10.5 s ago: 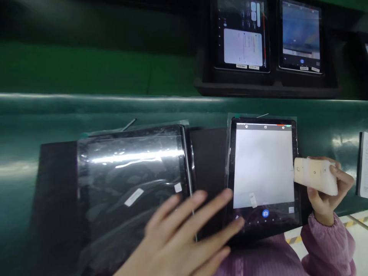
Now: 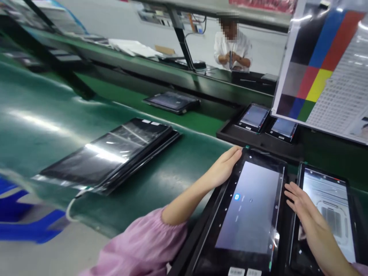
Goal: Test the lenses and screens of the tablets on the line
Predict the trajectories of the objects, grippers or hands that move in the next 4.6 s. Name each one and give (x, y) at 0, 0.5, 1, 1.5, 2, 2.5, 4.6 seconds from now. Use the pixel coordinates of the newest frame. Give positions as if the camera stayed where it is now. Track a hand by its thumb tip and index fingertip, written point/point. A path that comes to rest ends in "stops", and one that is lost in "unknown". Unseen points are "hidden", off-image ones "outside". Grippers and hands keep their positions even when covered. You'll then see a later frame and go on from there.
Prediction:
black tablet with lit screen: (251, 211) (260, 215) (347, 183) (350, 180) (352, 177) (352, 180) (255, 215)
white sponge block: hidden hidden hidden outside outside outside (351, 209)
left hand: (244, 148)/(246, 156) (250, 140)/(252, 145) (317, 201)/(299, 154) (306, 205)/(302, 165) (306, 200)/(300, 169) (300, 206)/(295, 168) (242, 200)/(232, 168)
right hand: (294, 202)/(286, 185) (305, 202)/(295, 182) outside outside outside outside (348, 225)/(353, 202)

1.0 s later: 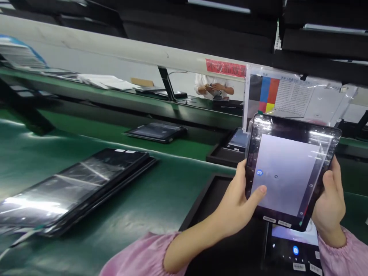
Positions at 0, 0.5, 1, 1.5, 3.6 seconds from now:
black tablet with lit screen: (289, 172) (293, 171) (294, 169) (294, 170) (232, 225)
white sponge block: hidden (360, 218) (360, 218) (360, 218) (307, 198)
left hand: (263, 183)/(257, 158) (257, 188)/(254, 162) (256, 183)/(253, 165) (250, 186)/(251, 166) (220, 211)/(211, 185)
right hand: (327, 170)/(325, 152) (330, 172)/(311, 160) (329, 172)/(310, 156) (329, 171)/(317, 155) (303, 209)/(304, 190)

